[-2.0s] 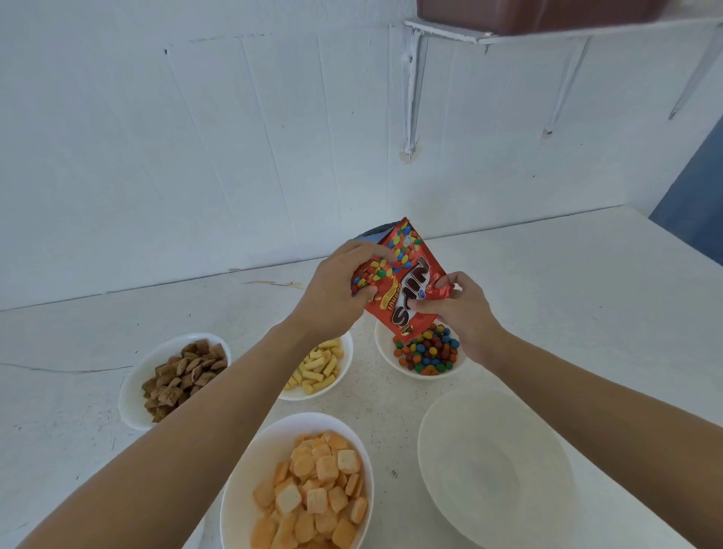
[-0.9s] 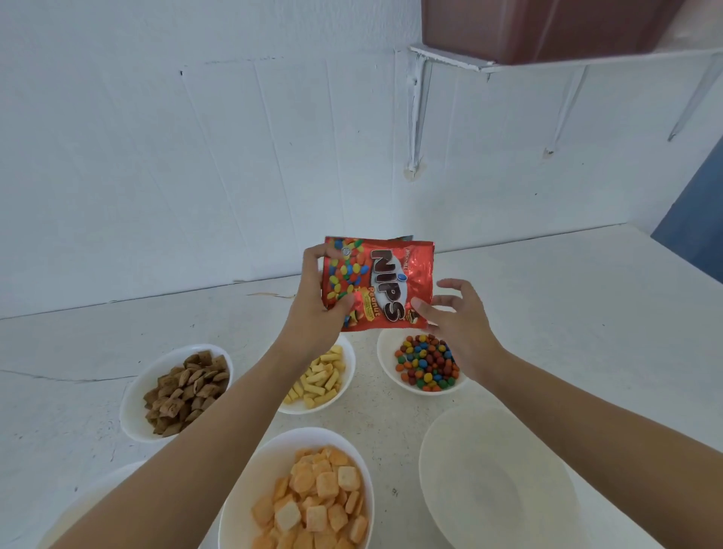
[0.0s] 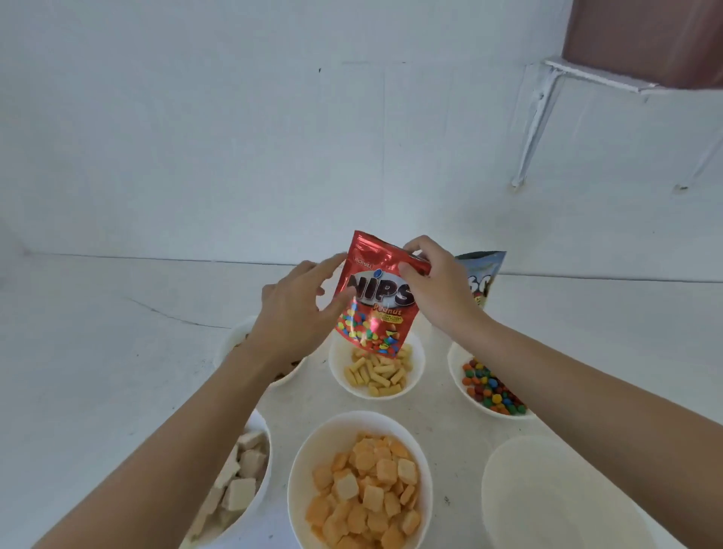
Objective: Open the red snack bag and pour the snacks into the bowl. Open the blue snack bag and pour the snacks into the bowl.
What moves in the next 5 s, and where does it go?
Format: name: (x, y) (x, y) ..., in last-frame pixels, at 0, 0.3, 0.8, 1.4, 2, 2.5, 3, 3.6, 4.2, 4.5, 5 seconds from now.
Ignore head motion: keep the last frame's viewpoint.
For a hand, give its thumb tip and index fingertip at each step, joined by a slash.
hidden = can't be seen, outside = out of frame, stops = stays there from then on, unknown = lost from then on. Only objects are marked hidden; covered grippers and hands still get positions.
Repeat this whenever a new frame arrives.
red Nips candy bag: (380, 294) (225, 301) outside outside outside outside hidden hidden hidden hidden hidden
blue 360 Kuaci sunflower seed bag: (480, 281) (480, 281) (480, 281) (480, 281) (480, 281) (480, 281) (480, 281) (480, 281) (419, 264) (322, 238) (66, 339)
left hand: (353, 284)/(345, 254) (186, 304)/(188, 310) outside outside outside outside (189, 293)/(187, 315) (454, 260)/(447, 250) (411, 232)/(417, 237) (317, 202)/(324, 206) (62, 290)/(69, 295)
right hand: (402, 259)/(401, 256) (248, 263)/(245, 259) outside outside outside outside (243, 251)/(241, 263) (467, 245)/(465, 246) (429, 236)/(426, 241) (338, 206)/(334, 209) (89, 284)/(100, 293)

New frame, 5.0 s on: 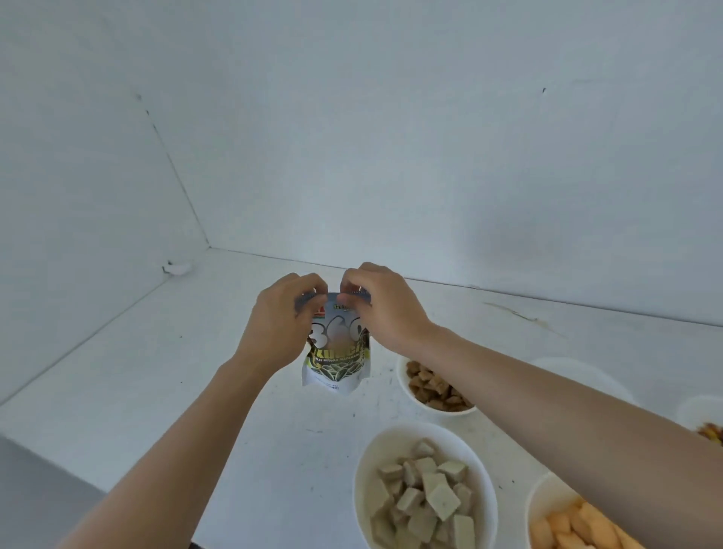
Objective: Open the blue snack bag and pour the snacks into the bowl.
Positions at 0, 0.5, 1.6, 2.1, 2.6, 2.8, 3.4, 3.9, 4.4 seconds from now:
blue 360 Kuaci sunflower seed bag: (337, 343) (297, 401) (306, 407) (301, 409) (304, 412) stops
left hand: (316, 294)/(322, 299) (273, 365)/(275, 372) (289, 386)/(300, 380) (300, 377)/(301, 367) (297, 390)/(302, 380) (291, 390)/(301, 377) (291, 387)/(299, 388) (287, 383)/(295, 386) (288, 380)/(288, 391)
right hand: (340, 291)/(345, 300) (295, 360)/(295, 363) (280, 371)/(297, 347) (288, 361)/(293, 369) (287, 373)/(296, 378) (290, 372)/(294, 379) (304, 376)/(303, 379) (304, 372)/(286, 381) (312, 377)/(304, 380)

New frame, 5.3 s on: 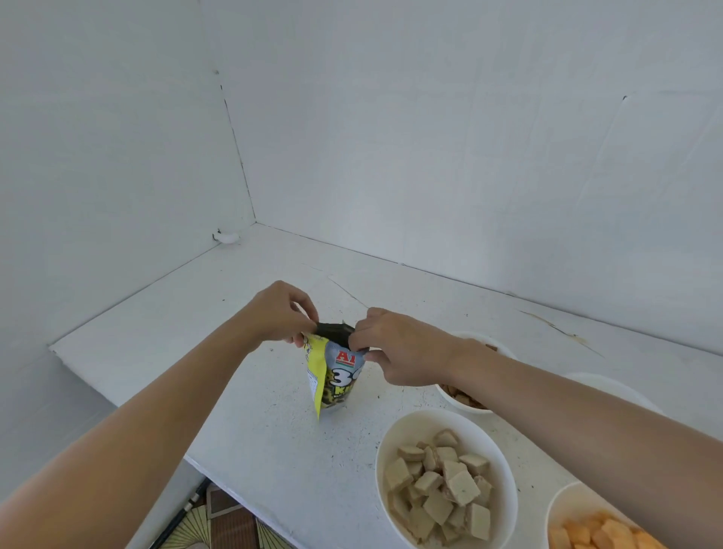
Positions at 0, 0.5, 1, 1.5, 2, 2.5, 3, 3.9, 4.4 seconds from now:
blue 360 Kuaci sunflower seed bag: (334, 368) (355, 365) (355, 364) (364, 310) (373, 268) (463, 280) (717, 387) outside outside
left hand: (308, 329)/(314, 330) (325, 327)/(333, 333) (335, 309)/(347, 328) (344, 324)/(347, 313) (343, 291)/(336, 267) (412, 296)/(404, 278) (607, 378)/(624, 361) outside outside
right hand: (371, 352)/(365, 356) (380, 344)/(374, 348) (356, 348)/(357, 352) (359, 261)/(359, 270) (397, 208)/(399, 228) (500, 219)/(508, 226) outside outside outside

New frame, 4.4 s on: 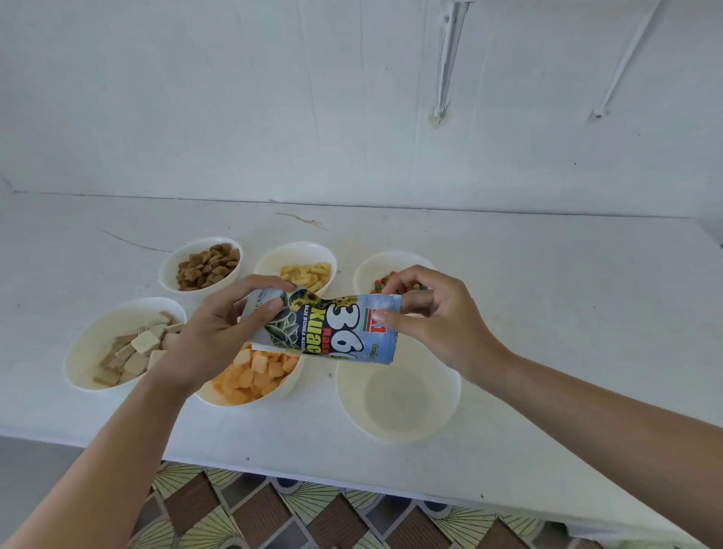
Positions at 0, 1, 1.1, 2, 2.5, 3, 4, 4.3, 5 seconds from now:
blue 360 Kuaci sunflower seed bag: (323, 325) (326, 321) (329, 326) (341, 318) (336, 280) (354, 306) (362, 303) (380, 307) (375, 315)
left hand: (273, 305)/(290, 294) (280, 282)/(297, 274) (286, 285)/(303, 277) (307, 275)/(318, 269) (290, 234)/(296, 224) (342, 271)/(346, 251) (359, 290)/(373, 250) (390, 265)/(406, 240) (385, 272)/(391, 253)
right hand: (378, 315)/(389, 298) (387, 321)/(397, 314) (388, 327)/(397, 319) (404, 319)/(412, 319) (405, 273)/(411, 270) (409, 317)/(417, 322) (371, 324)/(386, 329) (374, 312)/(373, 293) (378, 344)/(379, 315)

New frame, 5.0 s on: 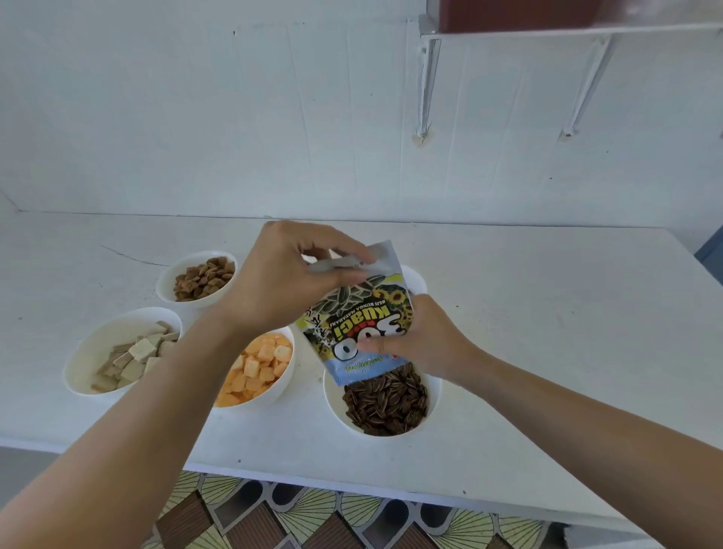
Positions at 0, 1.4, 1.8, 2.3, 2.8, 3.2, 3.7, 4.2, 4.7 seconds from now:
blue 360 Kuaci sunflower seed bag: (356, 315) (353, 292) (340, 314) (249, 303) outside outside outside outside outside
left hand: (362, 273)/(367, 256) (319, 268)/(312, 246) (306, 310)/(302, 294) (209, 342)/(203, 338) outside outside outside outside outside
right hand: (361, 343)/(362, 317) (378, 339)/(374, 318) (394, 299)/(385, 297) (286, 246)/(285, 258) outside outside outside outside outside

